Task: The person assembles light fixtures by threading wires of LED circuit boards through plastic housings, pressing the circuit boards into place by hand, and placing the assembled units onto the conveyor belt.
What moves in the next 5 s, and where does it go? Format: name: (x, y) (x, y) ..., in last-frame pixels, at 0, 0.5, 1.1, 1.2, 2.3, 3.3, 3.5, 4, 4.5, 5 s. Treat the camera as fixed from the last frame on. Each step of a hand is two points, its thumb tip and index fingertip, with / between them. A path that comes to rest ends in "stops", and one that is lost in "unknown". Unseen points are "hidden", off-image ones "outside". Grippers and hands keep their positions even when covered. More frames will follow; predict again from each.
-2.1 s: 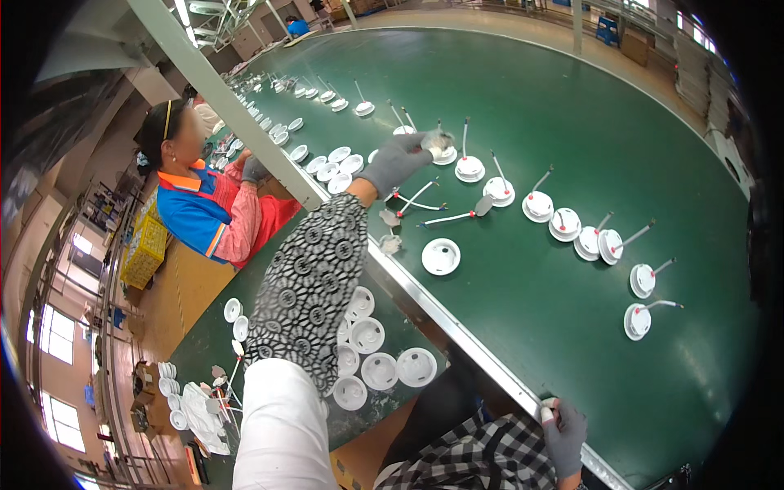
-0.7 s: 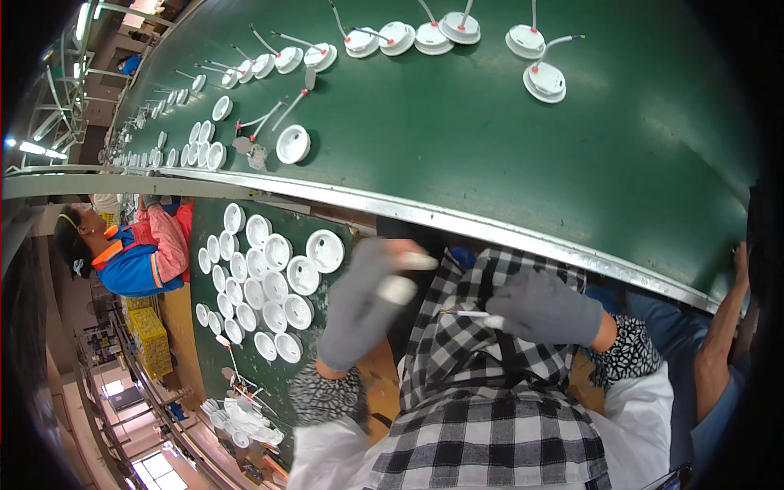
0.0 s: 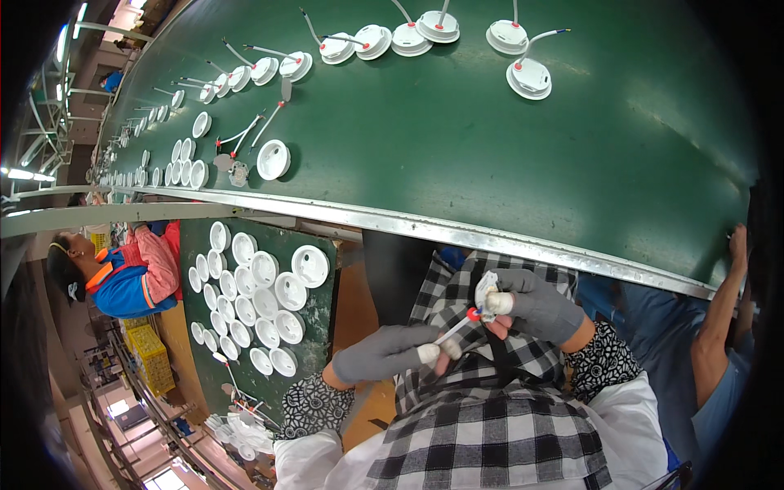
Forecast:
LED circuit board with white wire: (488, 294) (485, 290) (546, 213) (549, 209) (559, 221) (501, 304) (483, 305) (432, 314) (453, 317) (452, 326)
round white plastic housing: (273, 159) (273, 159) (292, 154) (307, 153) (478, 299) (428, 291) (432, 288) (429, 301) (451, 310) (450, 320)
left hand: (436, 348)/(452, 351) (440, 339)/(442, 333) (316, 177)/(289, 140) (330, 178)/(301, 140) (490, 343)/(464, 261) (446, 307)/(406, 276) (440, 305)/(407, 273) (452, 325)/(401, 283) (427, 327)/(432, 299) (420, 324)/(430, 308)
right hand: (489, 300)/(468, 303) (485, 302)/(471, 295) (541, 206)/(532, 222) (540, 204)/(531, 221) (558, 224)/(553, 207) (493, 321)/(503, 309) (487, 323)/(490, 304) (449, 332)/(459, 274) (456, 348)/(465, 266) (459, 352)/(473, 283)

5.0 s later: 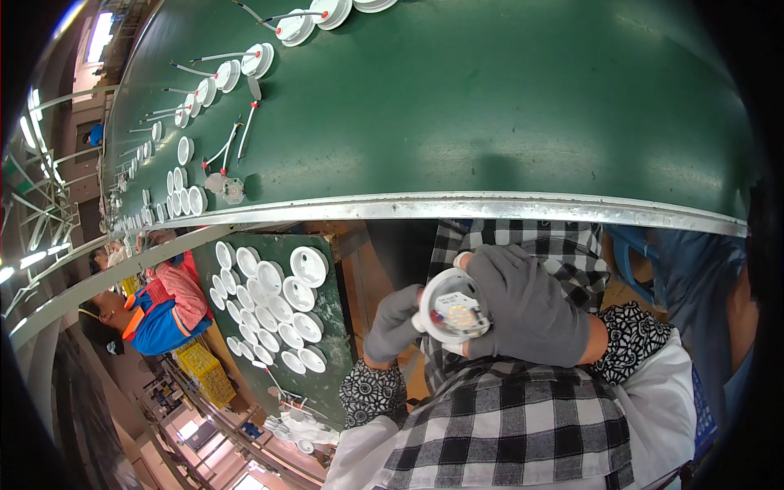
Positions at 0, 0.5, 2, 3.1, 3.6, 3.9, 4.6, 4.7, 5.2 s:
LED circuit board with white wire: (457, 312) (444, 314) hidden (494, 327) (471, 359) (465, 357) (470, 348) (464, 346) (464, 336)
round white plastic housing: (454, 306) (434, 307) (500, 345) (486, 327) (471, 357) (465, 355) (468, 349) (462, 347) (466, 337)
left hand: (425, 313)/(434, 293) (415, 321)/(414, 306) (456, 370)/(451, 366) (499, 363)/(473, 302) (489, 401)/(471, 319) (489, 392)/(469, 316) (463, 346)/(467, 313) (460, 341)/(466, 313) (482, 368)/(467, 304)
right hand: (466, 342)/(468, 267) (456, 362)/(437, 256) (507, 372)/(483, 319) (476, 365)/(481, 292) (512, 374)/(493, 370) (500, 369)/(482, 359) (489, 333)/(465, 294) (491, 341)/(474, 297) (468, 339)/(466, 322)

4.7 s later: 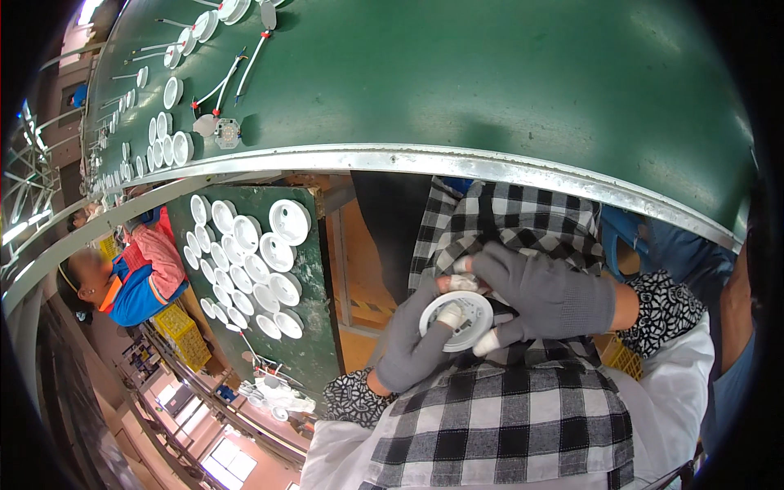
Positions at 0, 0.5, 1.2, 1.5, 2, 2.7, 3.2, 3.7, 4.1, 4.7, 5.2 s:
LED circuit board with white wire: (459, 321) (458, 309) (446, 301) (454, 303) (453, 303) (464, 315) (473, 333) (469, 324) (467, 311) (455, 297) (453, 300)
round white plastic housing: (457, 321) (461, 310) (450, 300) (458, 301) (456, 305) (469, 312) (478, 332) (474, 321) (471, 310) (455, 298) (457, 303)
left hand: (455, 315)/(463, 284) (476, 346)/(463, 274) (486, 334)/(443, 262) (488, 341)/(450, 267) (490, 344)/(447, 264) (500, 354)/(458, 266) (491, 380)/(490, 295) (486, 369)/(474, 283) (488, 351)/(469, 271) (480, 340)/(460, 268) (482, 337)/(450, 271)
right hand: (489, 317)/(474, 267) (465, 314)/(460, 294) (459, 297)/(446, 270) (466, 298)/(451, 273) (461, 298)/(445, 274) (480, 299)/(475, 284) (481, 317)/(483, 319) (477, 309)/(475, 314) (474, 304)/(474, 306) (500, 294)/(468, 296) (496, 293)/(466, 289)

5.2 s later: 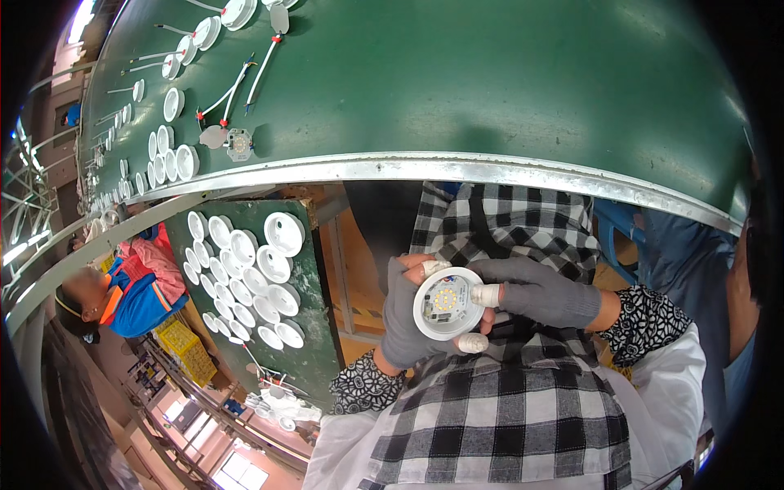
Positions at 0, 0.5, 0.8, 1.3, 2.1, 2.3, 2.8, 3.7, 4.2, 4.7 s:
round white plastic housing: (450, 304) (456, 305) (558, 129) outside stops
LED circuit board with white wire: (279, 18) (279, 18) (279, 18) (282, 21) (485, 262) (505, 270) (561, 273) (510, 209) (579, 115) (546, 124)
left hand: (477, 336)/(443, 273) (479, 343)/(439, 273) (435, 284)/(351, 221) (281, 67)/(267, 63) (401, 274)/(391, 261) (407, 287)/(398, 280) (461, 284)/(456, 254) (455, 264)/(466, 256) (205, 131)/(192, 118) (207, 97)/(182, 96)
right hand: (486, 292)/(458, 290) (472, 302)/(453, 293) (568, 140)/(558, 123) (616, 44)/(613, 8) (487, 245)/(487, 229) (499, 249)/(498, 233) (541, 269)/(540, 256) (507, 201)/(509, 230) (582, 104)/(565, 129) (556, 114)/(535, 133)

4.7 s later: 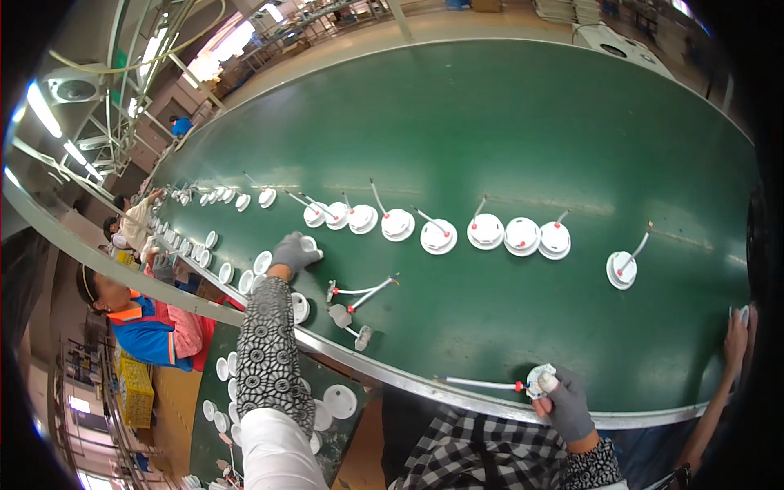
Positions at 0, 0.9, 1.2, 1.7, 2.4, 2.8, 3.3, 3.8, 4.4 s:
LED circuit board with white wire: (540, 381) (523, 413) (523, 414) (513, 420) (536, 457) (508, 485) (464, 446) (457, 450) (471, 452)
round white plastic housing: (306, 246) (488, 441) (481, 437) (484, 450) (423, 430) (433, 437) (445, 444) (449, 446) (456, 452)
left hand: (328, 252)/(307, 231) (494, 475)/(472, 405) (497, 474)/(475, 406) (485, 477)/(484, 422) (442, 447)/(404, 409) (443, 447)/(417, 415) (451, 454)/(436, 420) (459, 470)/(441, 419) (436, 459)/(445, 441)
right hand: (550, 374)/(534, 382) (510, 419)/(509, 408) (511, 418)/(511, 409) (501, 433)/(507, 410) (529, 463)/(538, 453) outside/(510, 479) (471, 462)/(470, 445) (453, 470)/(468, 416) (453, 481)/(471, 418)

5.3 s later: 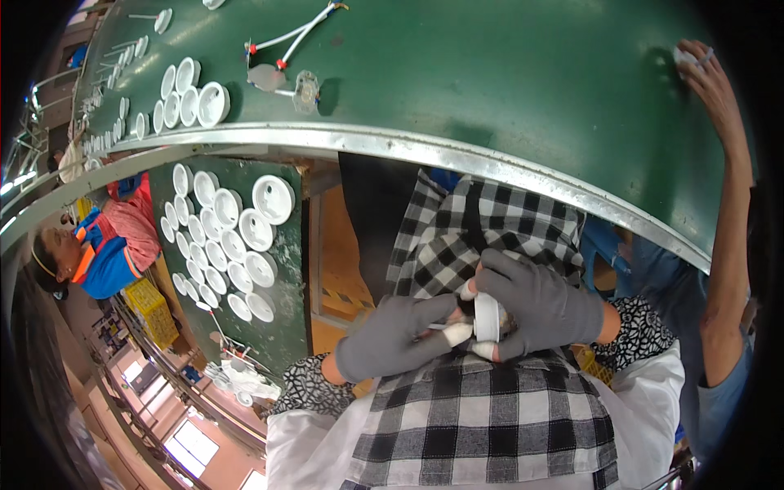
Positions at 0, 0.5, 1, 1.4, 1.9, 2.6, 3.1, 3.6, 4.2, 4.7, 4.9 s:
LED circuit board with white wire: (503, 320) (497, 308) (491, 296) (464, 326) (459, 334) (458, 314) (448, 281) (446, 290) (452, 303) (448, 295) (448, 297)
round white plastic housing: (489, 317) (493, 356) (481, 297) (462, 326) (462, 333) (454, 314) (445, 279) (447, 292) (456, 305) (451, 295) (451, 297)
left hand: (452, 332)/(450, 318) (436, 322)/(430, 370) (477, 327)/(470, 271) (470, 382)/(467, 284) (463, 401)/(464, 294) (449, 323)/(451, 269) (439, 273)/(443, 251) (469, 331)/(448, 246) (483, 342)/(453, 267) (476, 342)/(444, 256) (480, 342)/(447, 259)
right hand: (489, 351)/(476, 283) (492, 385)/(477, 334) (459, 334)/(473, 258) (503, 351)/(483, 345) (503, 358)/(484, 350) (482, 323)/(472, 314) (469, 283)/(468, 266) (466, 291)/(460, 267) (459, 294)/(447, 271) (457, 295)/(445, 270) (455, 293)/(439, 268)

